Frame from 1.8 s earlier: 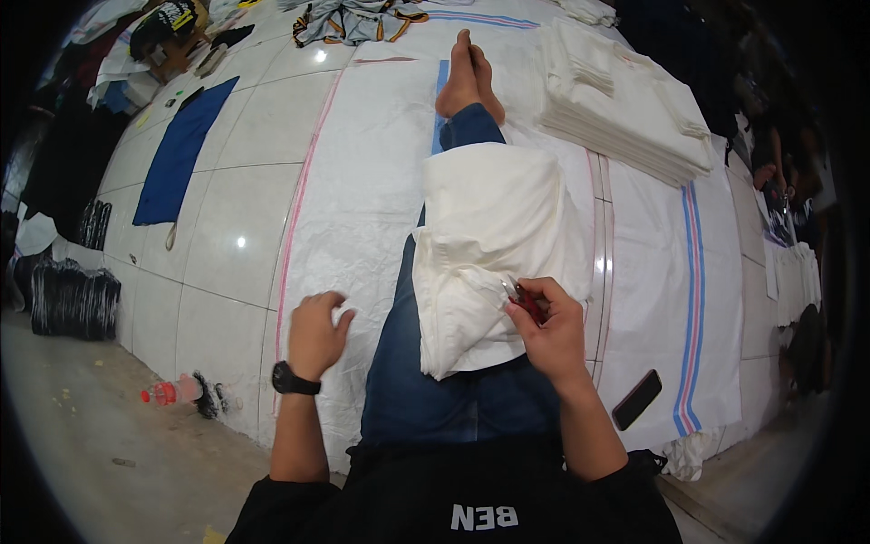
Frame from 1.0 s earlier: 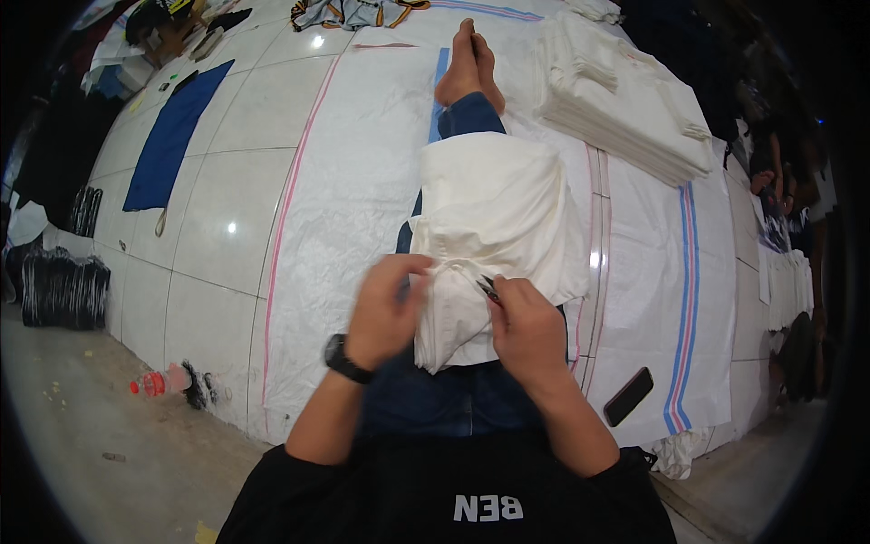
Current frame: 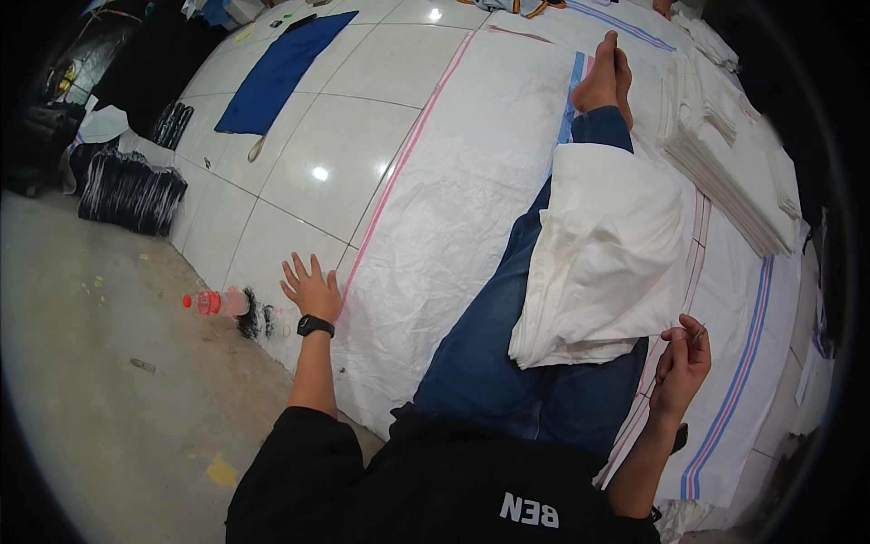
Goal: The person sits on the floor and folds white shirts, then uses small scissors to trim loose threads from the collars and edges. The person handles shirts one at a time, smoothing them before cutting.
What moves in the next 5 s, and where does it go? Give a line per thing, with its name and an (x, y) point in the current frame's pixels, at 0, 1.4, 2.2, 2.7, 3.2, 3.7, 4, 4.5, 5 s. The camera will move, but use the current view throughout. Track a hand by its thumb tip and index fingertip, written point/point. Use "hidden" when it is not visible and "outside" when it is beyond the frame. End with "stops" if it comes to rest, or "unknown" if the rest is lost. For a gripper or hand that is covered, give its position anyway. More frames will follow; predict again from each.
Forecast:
bundle of white shirts: (602, 256) (602, 259) (597, 242) (700, 167) (628, 270) (608, 261) (617, 264) (613, 260) (622, 264)
red thread snips: (684, 345) (674, 186) hidden hidden (711, 336) (595, 345) (668, 328) (556, 349) (655, 378)
left hand: (335, 272)/(315, 254) (580, 289)/(607, 291) (662, 114)/(701, 40) outside (574, 343)/(590, 285) (508, 237)/(513, 228) (562, 275)/(561, 263) (491, 282)/(484, 244) (543, 301)/(564, 272)
right hand: (677, 328)/(680, 315) (647, 180)/(649, 176) unknown

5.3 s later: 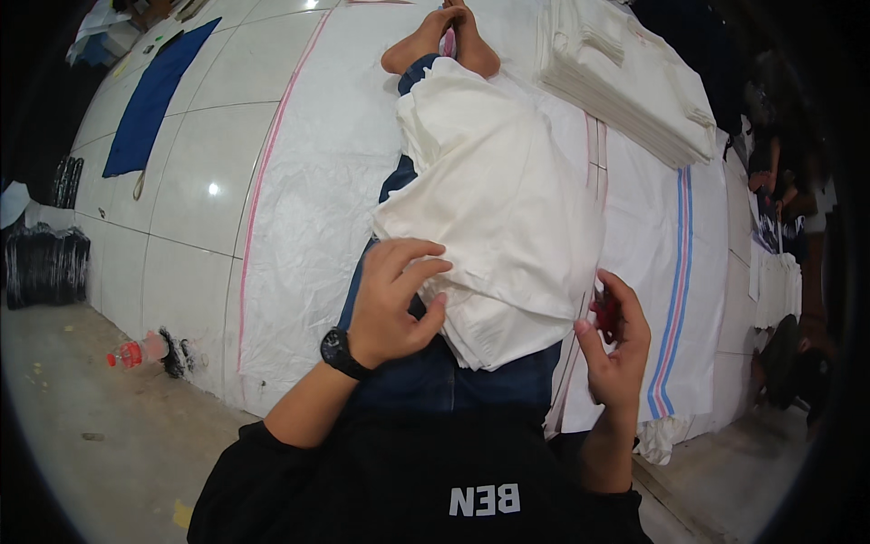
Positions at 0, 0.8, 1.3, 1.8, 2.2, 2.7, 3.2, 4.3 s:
red thread snips: (605, 311) (535, 285) (516, 301) (491, 291) (489, 288) (489, 286) (484, 283) (579, 261)
left hand: (435, 297)/(446, 270) (278, 275)/(272, 269) (473, 292)/(470, 282) (464, 288)/(462, 285) (462, 286)/(460, 283) (459, 285)/(459, 281) (458, 285)/(460, 281) (448, 235)/(452, 213)
right hand: (576, 321)/(593, 282) (515, 293)/(529, 264) (512, 307)/(517, 284) (508, 307)/(501, 282) (504, 307)/(499, 280) (505, 304)/(500, 278) (500, 301)/(496, 279) (569, 265)/(581, 244)

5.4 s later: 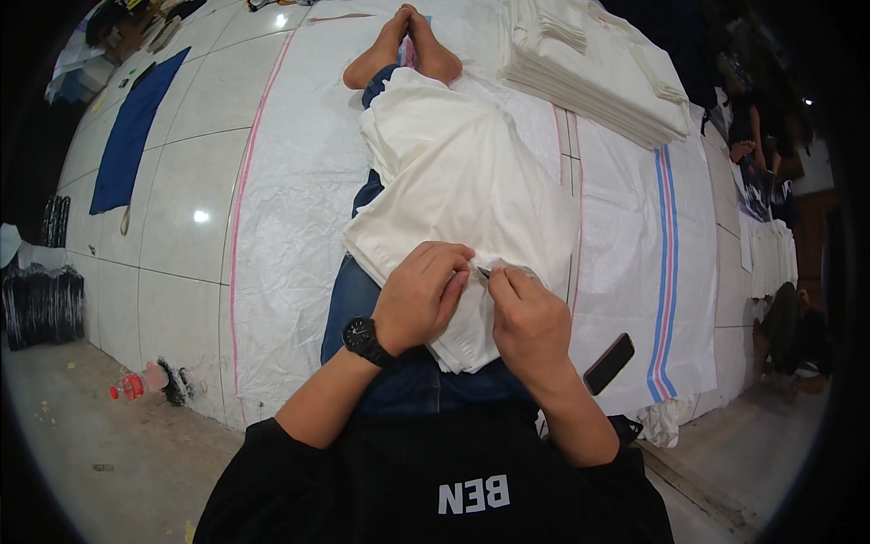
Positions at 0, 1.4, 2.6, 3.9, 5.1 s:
red thread snips: (485, 273) (513, 267) (462, 267) (550, 303) (569, 283)
left hand: (463, 275)/(461, 268) (307, 295)/(301, 282) (441, 265)/(440, 263) (392, 270)/(381, 231) (363, 222)/(369, 206)
right hand: (499, 292)/(495, 278) (497, 274)/(507, 252) (479, 288)/(470, 266) (528, 307)/(533, 298) (536, 261)/(534, 259)

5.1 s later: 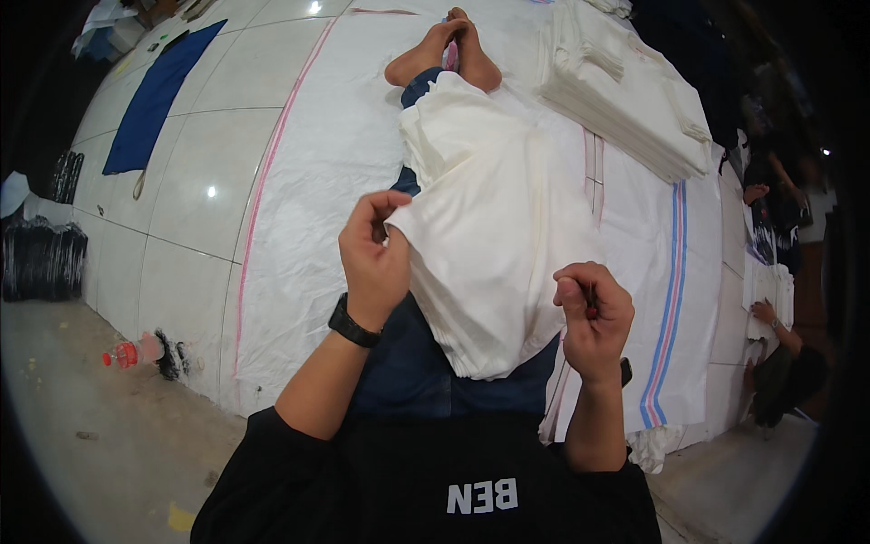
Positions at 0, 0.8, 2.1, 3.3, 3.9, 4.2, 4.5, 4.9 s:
red thread snips: (591, 302) (435, 314) (489, 295) (585, 286) (548, 268) (539, 272) (514, 270) (521, 271)
left hand: (399, 219)/(406, 203) (347, 255)/(336, 235) (461, 294)/(459, 286) (442, 266)/(445, 231) (499, 270)/(495, 246) (498, 261)/(497, 249) (488, 259)/(491, 248) (430, 256)/(433, 250)
right hand: (563, 278)/(561, 276) (441, 318)/(449, 312) (498, 307)/(498, 283) (559, 282)/(563, 282) (531, 273)/(550, 235) (527, 275)/(536, 253) (525, 287)/(524, 261) (524, 285)/(526, 256)

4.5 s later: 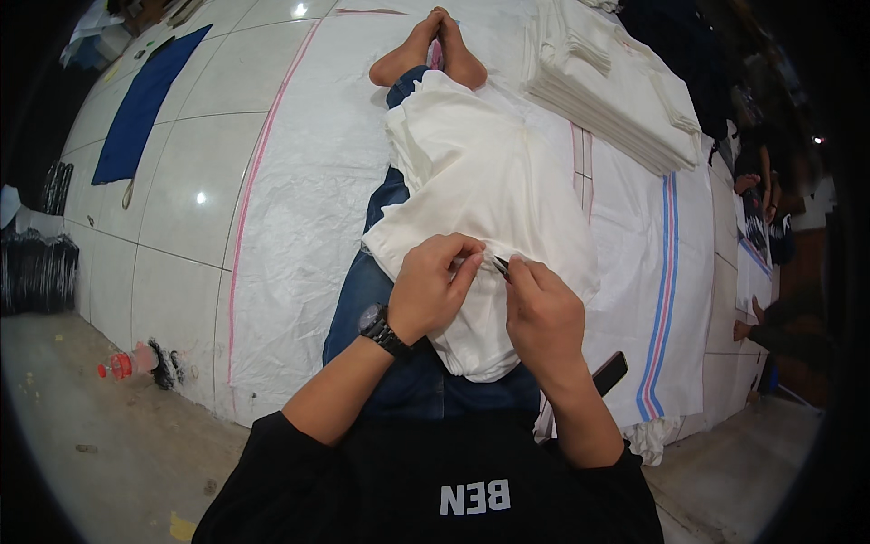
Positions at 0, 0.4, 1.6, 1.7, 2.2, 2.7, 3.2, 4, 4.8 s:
red thread snips: (503, 268) (511, 268) (537, 252) (535, 254) (533, 256) (521, 261) (504, 265) (518, 264) (411, 300)
left hand: (477, 258)/(479, 246) (417, 257)/(420, 250) (481, 245)/(479, 235) (476, 246)/(479, 234) (471, 247)/(474, 238) (468, 266)/(471, 256) (466, 240)/(460, 240) (349, 225)/(355, 229) (335, 266)/(333, 256)
right hand: (515, 284)/(514, 259) (514, 283)/(516, 253) (522, 258)/(528, 245) (519, 261)/(527, 246) (516, 262)/(525, 247) (507, 267)/(517, 246) (500, 274)/(505, 254) (502, 271)/(510, 244) (415, 305)/(431, 296)

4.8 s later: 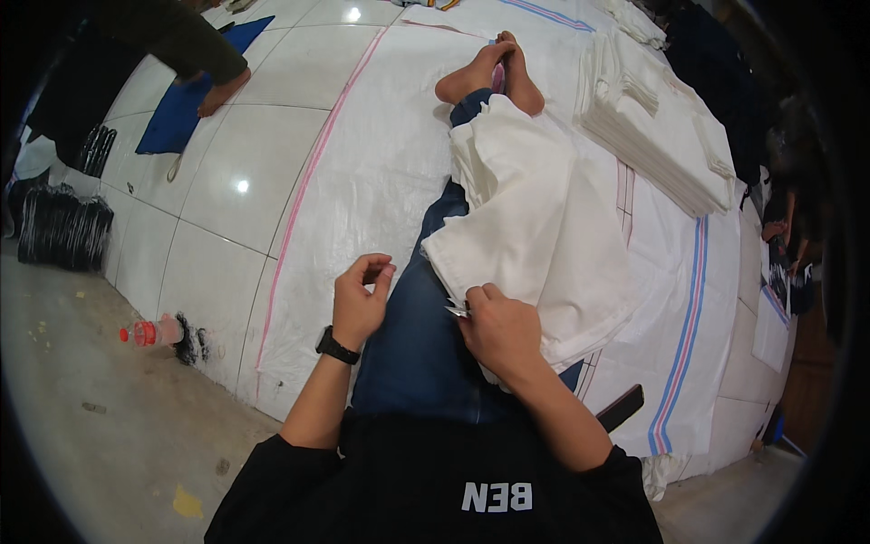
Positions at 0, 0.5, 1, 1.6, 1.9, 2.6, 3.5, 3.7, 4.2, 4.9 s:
red thread snips: (459, 310) (456, 300) (579, 328) (553, 315) (542, 323) (526, 320) (554, 342) (577, 329) (602, 302) (565, 304)
left hand: (388, 269)/(386, 259) (427, 271)/(413, 242) (449, 283)/(459, 268) (511, 324)/(509, 306) (506, 323)/(507, 316) (494, 317)/(493, 314) (464, 284)/(481, 262) (477, 264)/(491, 241) (521, 285)/(526, 269) (535, 278)/(535, 266)
right hand: (462, 316)/(478, 308) (466, 306)/(472, 303) (561, 327)/(568, 318) (542, 323)/(551, 292) (541, 334)/(546, 311) (539, 338)/(537, 315) (557, 348)/(559, 327) (566, 325)/(574, 311) (580, 308)/(596, 273) (559, 312)/(568, 290)

